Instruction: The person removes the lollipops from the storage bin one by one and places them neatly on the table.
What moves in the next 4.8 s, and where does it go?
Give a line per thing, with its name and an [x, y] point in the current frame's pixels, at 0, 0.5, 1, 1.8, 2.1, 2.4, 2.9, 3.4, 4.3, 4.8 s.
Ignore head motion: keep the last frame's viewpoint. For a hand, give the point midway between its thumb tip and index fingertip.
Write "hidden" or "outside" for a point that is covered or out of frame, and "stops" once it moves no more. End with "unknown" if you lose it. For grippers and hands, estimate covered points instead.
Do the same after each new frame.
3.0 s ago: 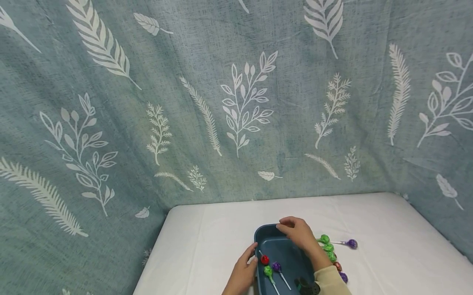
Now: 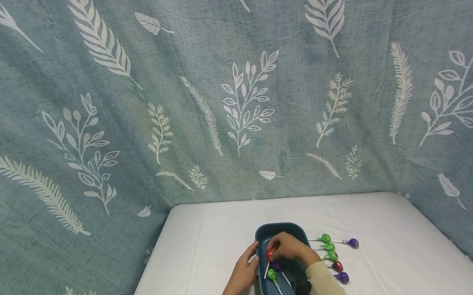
red lollipop: [270, 256] [276, 247] [288, 238] [319, 233] [334, 235] [349, 242] [360, 251] stops
right hand: [275, 250] [281, 243] [291, 235] [321, 228] [335, 230] [351, 238] [364, 248] [362, 249] [354, 232] [325, 223]

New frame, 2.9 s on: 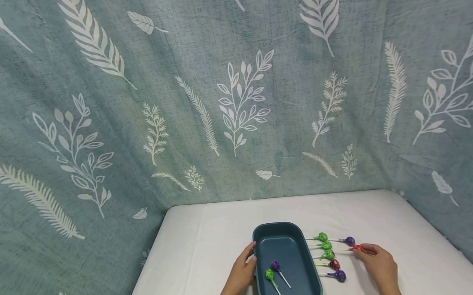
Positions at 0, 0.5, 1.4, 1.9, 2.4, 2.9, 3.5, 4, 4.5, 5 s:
right hand: [360, 245] [358, 247] [350, 230] [322, 222] [296, 224] [281, 229] [275, 243] [277, 255] stops

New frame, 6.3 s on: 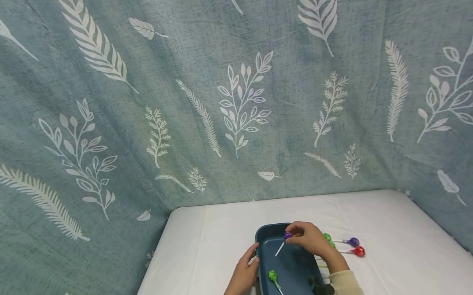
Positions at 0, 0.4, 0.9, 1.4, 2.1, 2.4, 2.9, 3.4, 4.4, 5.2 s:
purple lollipop: [287, 236] [302, 236] [322, 237] [343, 243] [363, 254] [367, 258] [365, 261] [365, 261] hidden [364, 262]
right hand: [290, 233] [305, 232] [323, 232] [342, 237] [363, 249] [367, 254] [366, 258] [368, 258] [345, 235] [311, 220]

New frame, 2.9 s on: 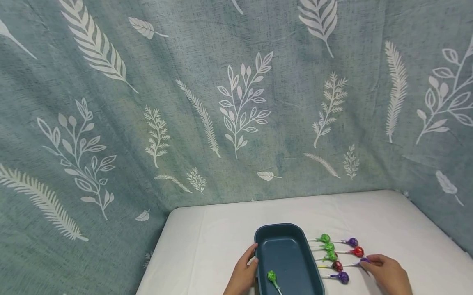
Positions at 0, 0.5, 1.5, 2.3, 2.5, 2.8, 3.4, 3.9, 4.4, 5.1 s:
right hand: [365, 258] [366, 258] [344, 235] [311, 221] [303, 221] [292, 222] [278, 227] [271, 242] [272, 258] [275, 270]

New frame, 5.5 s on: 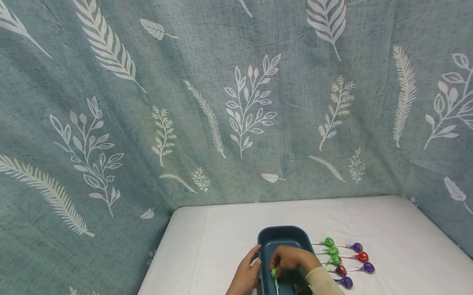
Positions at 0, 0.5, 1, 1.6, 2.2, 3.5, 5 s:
green lollipop: [274, 274] [276, 261] [282, 251] [290, 244] [300, 244] [332, 249] [376, 277]
right hand: [279, 268] [281, 256] [286, 248] [293, 240] [303, 240] [332, 244] [374, 272]

